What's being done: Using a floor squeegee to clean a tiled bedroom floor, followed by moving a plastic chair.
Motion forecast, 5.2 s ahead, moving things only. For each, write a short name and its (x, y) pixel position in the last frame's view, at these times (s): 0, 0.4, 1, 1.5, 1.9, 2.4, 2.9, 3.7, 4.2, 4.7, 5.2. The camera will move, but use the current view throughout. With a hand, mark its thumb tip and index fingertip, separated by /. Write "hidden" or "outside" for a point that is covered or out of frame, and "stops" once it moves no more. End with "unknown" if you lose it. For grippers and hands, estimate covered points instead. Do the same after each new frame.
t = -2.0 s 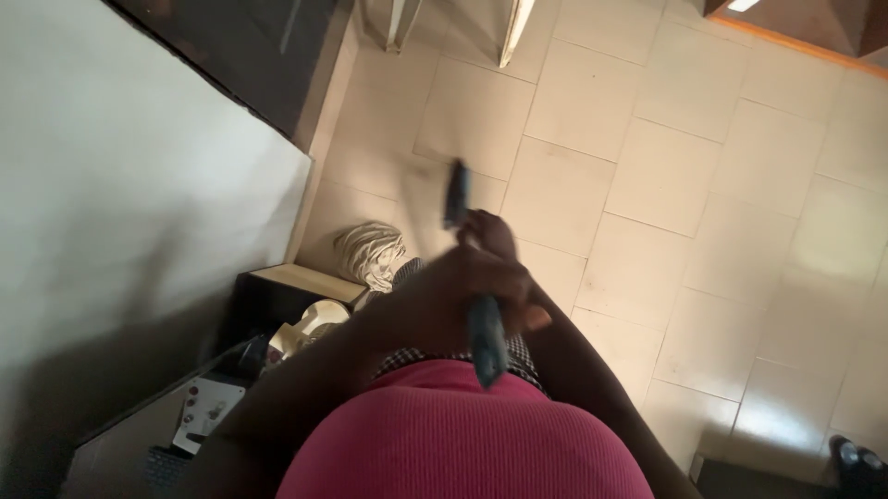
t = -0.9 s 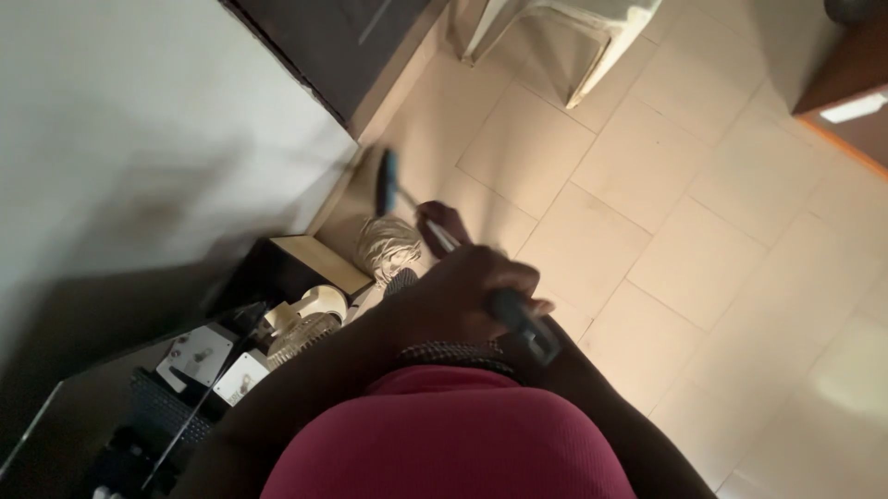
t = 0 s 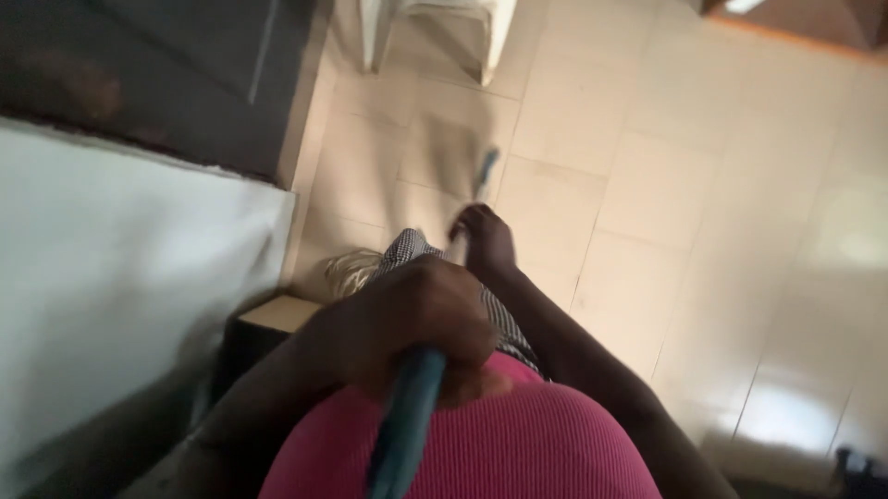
blue floor squeegee with metal handle: (457, 249) (411, 223) (433, 235) (444, 230) (480, 258) (484, 234) (496, 242) (540, 234) (517, 228) (434, 237) (495, 239)
left hand: (494, 392)/(444, 372) (469, 326)/(438, 296) (375, 358)/(338, 313) (441, 333)/(414, 304) (451, 379)/(424, 344) (512, 345)/(481, 316) (506, 421)/(467, 358) (562, 313)/(528, 297) (550, 333)/(526, 306) (514, 342)/(494, 321) (504, 319)/(484, 306)
right hand: (462, 231)/(456, 236) (396, 211)/(398, 216) (458, 220)/(461, 213) (448, 227)/(448, 219) (487, 249)/(489, 238) (472, 223)/(473, 223) (486, 232)/(489, 221) (529, 216)/(529, 210) (506, 213)/(505, 212) (430, 214)/(430, 216) (488, 227)/(488, 225)

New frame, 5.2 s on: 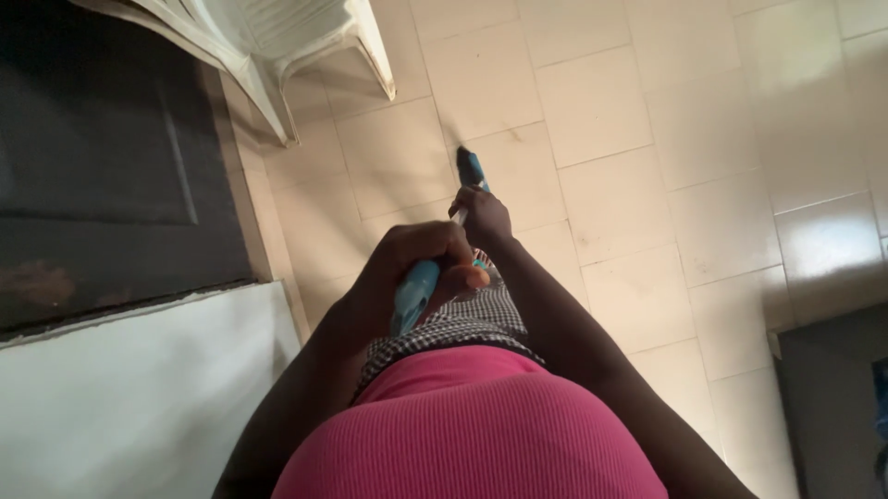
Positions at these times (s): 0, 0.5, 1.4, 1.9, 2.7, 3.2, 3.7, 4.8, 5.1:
blue floor squeegee with metal handle: (458, 219) (459, 222) (477, 203) (356, 249) (163, 344) (103, 376) (105, 370) (119, 384) (128, 389)
left hand: (483, 280)/(461, 279) (515, 298)/(482, 290) (503, 199)/(501, 186) (380, 251)/(366, 236) (212, 341)/(197, 333) (164, 352)/(145, 354) (177, 341)/(166, 354) (196, 343)/(165, 370) (201, 346)/(164, 385)
right hand: (455, 212)/(455, 211) (437, 204)/(444, 207) (457, 222)/(452, 205) (381, 245)/(375, 241) (234, 325)/(232, 321) (188, 349)/(179, 345) (179, 354)/(169, 346) (195, 347)/(178, 330) (195, 349)/(177, 335)

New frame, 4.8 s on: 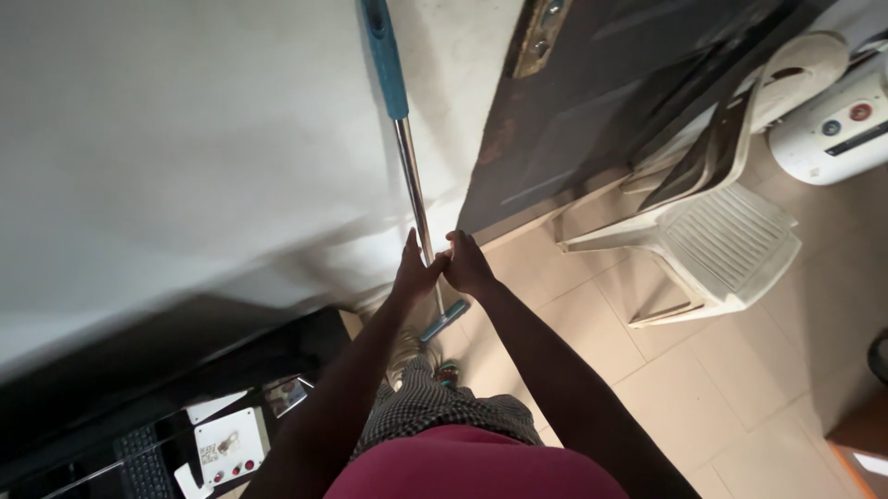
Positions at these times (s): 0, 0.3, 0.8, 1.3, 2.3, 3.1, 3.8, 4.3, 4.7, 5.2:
stacked white plastic chairs: (708, 229) (708, 229) (708, 229) (708, 229) (708, 229) (708, 229) (693, 205) (760, 230) (799, 254) (781, 269)
left hand: (448, 256)/(410, 230) (443, 259)/(398, 233) (472, 290)/(450, 265) (553, 318)/(545, 288) (718, 297)/(717, 268) (784, 93)/(763, 60) (716, 90)/(702, 107) (882, 145)/(838, 148) outside outside
right hand: (440, 253)/(450, 235) (440, 254)/(447, 237) (473, 288)/(486, 255) (554, 311)/(575, 291) (711, 290)/(719, 280) (800, 179)/(796, 177) (746, 109)/(725, 114) (853, 155)/(872, 158) outside outside

